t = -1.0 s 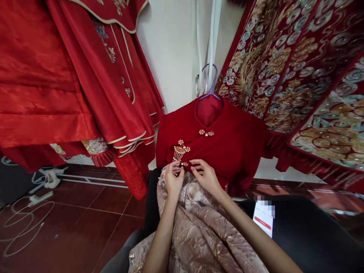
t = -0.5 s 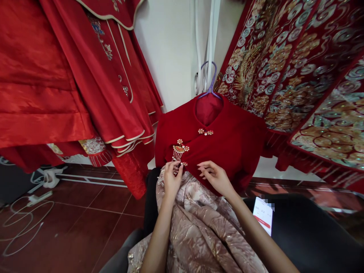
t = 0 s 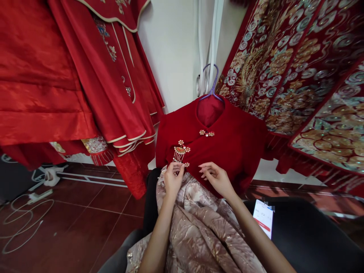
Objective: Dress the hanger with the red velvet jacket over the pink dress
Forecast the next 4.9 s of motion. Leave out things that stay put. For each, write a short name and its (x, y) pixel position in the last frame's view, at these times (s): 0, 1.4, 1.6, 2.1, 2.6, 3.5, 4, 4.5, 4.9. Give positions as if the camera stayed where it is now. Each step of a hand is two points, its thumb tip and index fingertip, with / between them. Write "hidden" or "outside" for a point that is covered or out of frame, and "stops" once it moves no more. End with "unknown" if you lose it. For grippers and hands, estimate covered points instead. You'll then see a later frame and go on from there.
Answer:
red velvet jacket: (212, 146) (217, 146) (218, 145) (223, 148) (226, 148) (228, 150) (213, 126) (252, 188) (170, 171)
pink brocade dress: (195, 229) (195, 229) (195, 229) (195, 229) (195, 229) (195, 229) (195, 229) (195, 229) (234, 212)
left hand: (183, 166)/(181, 165) (185, 143)/(184, 146) (184, 145)/(185, 144) (209, 137)/(210, 133) (209, 137)/(211, 137) (168, 122)/(169, 108) (161, 123)/(162, 124) (171, 162)/(170, 160) (172, 117)/(175, 110)
right hand: (203, 169)/(201, 167) (206, 167)/(203, 166) (207, 167)/(204, 166) (211, 165)/(208, 164) (213, 165)/(210, 163) (240, 134)/(252, 115) (259, 121)/(257, 120) unknown

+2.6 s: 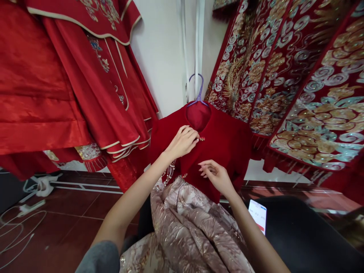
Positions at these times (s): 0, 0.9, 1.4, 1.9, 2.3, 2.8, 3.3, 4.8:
red velvet jacket: (202, 151) (206, 152) (194, 131) (233, 188) (158, 174) stops
pink brocade dress: (189, 227) (189, 227) (189, 227) (189, 227) (191, 203) (192, 206) (191, 204) (193, 209)
left hand: (198, 141)/(200, 140) (160, 128)/(161, 114) (153, 129)/(155, 130) (165, 166)/(164, 164) (164, 122)/(167, 116) (161, 120)/(162, 122) (153, 128)/(155, 127) (172, 126)/(173, 126)
right hand: (203, 167)/(201, 165) (227, 137)/(236, 119) (244, 125)/(243, 124) unknown

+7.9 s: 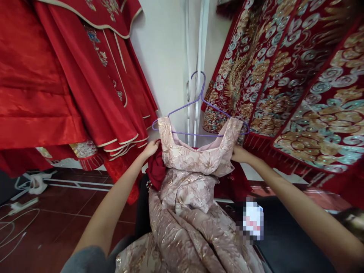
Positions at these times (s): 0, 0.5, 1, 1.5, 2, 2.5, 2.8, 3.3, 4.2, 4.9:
red velvet jacket: (156, 168) (199, 139) (204, 131) (204, 143) (200, 146) (203, 146) (204, 146) (203, 147) stops
left hand: (161, 141)/(160, 143) (155, 122)/(154, 122) (157, 125)/(157, 122) (187, 132)/(187, 129) (184, 142)/(187, 135) (184, 139)/(184, 135) (189, 136)/(187, 133) (191, 137)/(190, 135) (194, 138)/(193, 137) (193, 138)/(195, 139)
right hand: (226, 147)/(227, 144) (246, 131)/(245, 132) (261, 129)/(258, 117) (207, 145)/(207, 132) (200, 144)/(201, 129) (197, 135)/(196, 130) (193, 137)/(193, 133) (195, 135)/(192, 131) (196, 136)/(195, 134) (197, 141)/(196, 132)

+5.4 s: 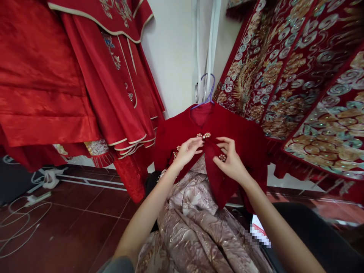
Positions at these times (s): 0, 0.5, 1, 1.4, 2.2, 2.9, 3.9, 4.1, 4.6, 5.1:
left hand: (201, 143)/(204, 140) (191, 156)/(187, 149) (185, 156)/(182, 150) (183, 154)/(181, 150) (184, 151)/(184, 149) (182, 151)/(184, 148) (181, 171)/(182, 167) (182, 173)/(179, 163) (178, 166)/(169, 157) (178, 170)/(176, 166)
right hand: (213, 156)/(218, 140) (193, 163)/(191, 156) (188, 152)/(189, 150) (186, 151)/(187, 148) (186, 148)/(185, 145) (185, 147)/(187, 144) (193, 177)/(196, 173) (191, 176)/(194, 173) (189, 177)/(192, 177) (185, 172)/(186, 169)

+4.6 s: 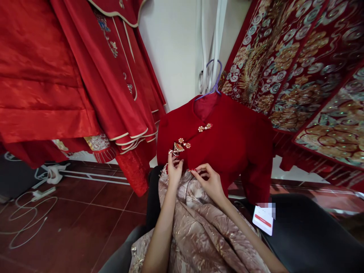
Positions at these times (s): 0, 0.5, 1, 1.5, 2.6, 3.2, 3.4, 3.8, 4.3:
left hand: (181, 160)/(172, 152) (181, 165)/(179, 161) (184, 164)/(183, 161) (183, 165)/(182, 161) (185, 164)/(183, 164) (190, 165)/(192, 171) (189, 155)/(190, 156) (189, 145)/(188, 145) (207, 129)/(207, 127)
right hand: (194, 171)/(197, 171) (189, 166)/(190, 163) (187, 162)/(185, 161) (188, 161)/(187, 160) (190, 182)/(188, 164) (195, 172)/(199, 161) (201, 172)/(203, 163) (203, 172)/(204, 162) (214, 170)/(220, 171)

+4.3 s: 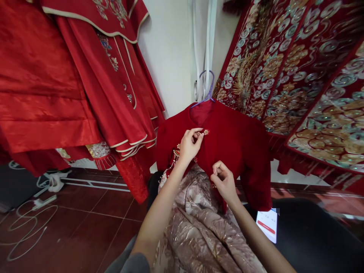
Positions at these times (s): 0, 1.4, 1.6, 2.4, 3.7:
red velvet jacket: (213, 148) (211, 129) (210, 127) (238, 188) (165, 176)
pink brocade dress: (196, 224) (196, 224) (196, 224) (196, 224) (200, 215)
left hand: (203, 135)/(203, 132) (167, 128)/(164, 112) (163, 127)/(164, 117) (169, 160)/(167, 151) (172, 142)/(174, 145)
right hand: (211, 175)/(216, 176) (239, 127)/(244, 111) (250, 122)/(252, 113) (239, 149)/(243, 149) (272, 148)/(272, 149)

